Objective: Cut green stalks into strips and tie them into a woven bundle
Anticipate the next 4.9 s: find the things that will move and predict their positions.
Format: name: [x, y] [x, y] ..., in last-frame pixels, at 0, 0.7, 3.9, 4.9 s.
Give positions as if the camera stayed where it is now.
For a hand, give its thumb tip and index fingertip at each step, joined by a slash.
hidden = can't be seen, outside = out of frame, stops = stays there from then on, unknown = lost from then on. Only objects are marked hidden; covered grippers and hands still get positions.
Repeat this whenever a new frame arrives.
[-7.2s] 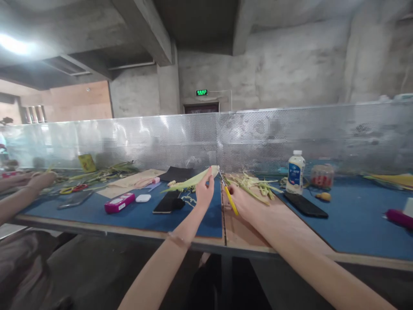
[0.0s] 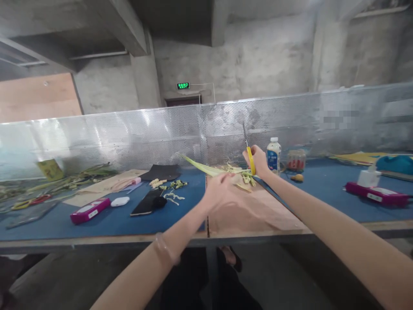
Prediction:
yellow and red scissors: [249, 153] [228, 188] [225, 196] [225, 196]
long pale green leaf: [210, 171] [178, 168] [172, 173] [205, 180]
left hand: [232, 177]/[236, 176] [198, 174]/[197, 169] [178, 168]/[179, 168] [203, 184]/[208, 187]
right hand: [244, 151]/[244, 152] [222, 183]/[223, 182] [261, 158]/[255, 158] [218, 180]/[216, 184]

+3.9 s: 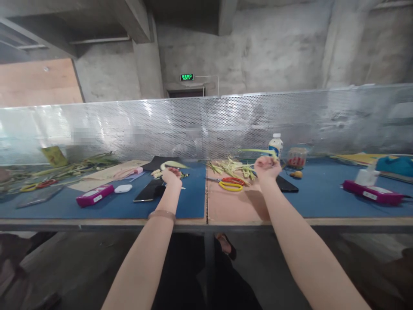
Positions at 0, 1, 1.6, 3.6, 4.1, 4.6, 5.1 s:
long pale green leaf: [173, 164] [205, 172] [216, 169] [214, 168] [214, 166] [215, 163] [211, 162]
left hand: [179, 160]/[181, 160] [204, 176]/[208, 179] [209, 180]/[213, 185] [209, 178]/[213, 181] [210, 182]/[214, 186] [215, 183]/[219, 180] [213, 175]/[214, 173]
right hand: [262, 154]/[256, 154] [218, 173]/[216, 177] [217, 170]/[214, 172] [245, 185]/[243, 184] [239, 186]/[237, 184] [215, 173]/[215, 171] [214, 172]/[214, 172]

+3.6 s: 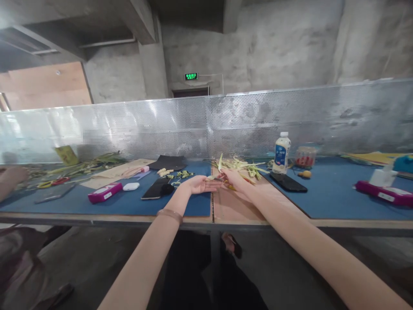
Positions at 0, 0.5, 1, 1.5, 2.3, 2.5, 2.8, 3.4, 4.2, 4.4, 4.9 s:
long pale green leaf: [219, 166] [220, 164] [221, 162] [216, 160] [213, 160] [213, 160] [213, 160] [214, 160] [204, 159] stops
left hand: [214, 176]/[219, 179] [216, 181]/[219, 184] [221, 182]/[224, 179] [218, 174]/[220, 172] [219, 174]/[220, 172] [219, 174]/[220, 173] [219, 174]/[220, 173] [218, 173]/[219, 171] [215, 168]/[204, 159] [212, 165]/[200, 157] [208, 163]/[209, 160]
right hand: [252, 184]/[249, 182] [245, 184]/[242, 183] [220, 171]/[220, 169] [219, 171]/[219, 171] [217, 172]/[217, 173] [217, 173]/[217, 174] [216, 173]/[216, 174] [216, 172]/[216, 171] [212, 174]/[211, 174] stops

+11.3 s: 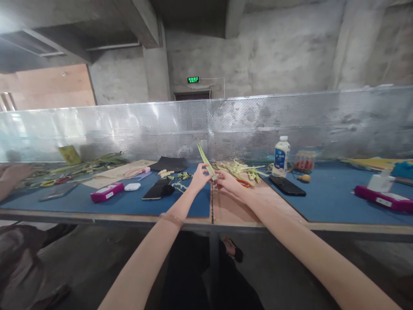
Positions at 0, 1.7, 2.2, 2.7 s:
yellow and red scissors: [243, 183] [232, 184] [229, 173] [226, 179]
long pale green leaf: [205, 160] [201, 160] [189, 157] hidden
left hand: [212, 171]/[212, 168] [207, 168]/[206, 164] [197, 162]/[194, 159] unknown
right hand: [213, 177]/[211, 175] [230, 183]/[232, 181] [227, 175]/[228, 175] [224, 178]/[224, 179]

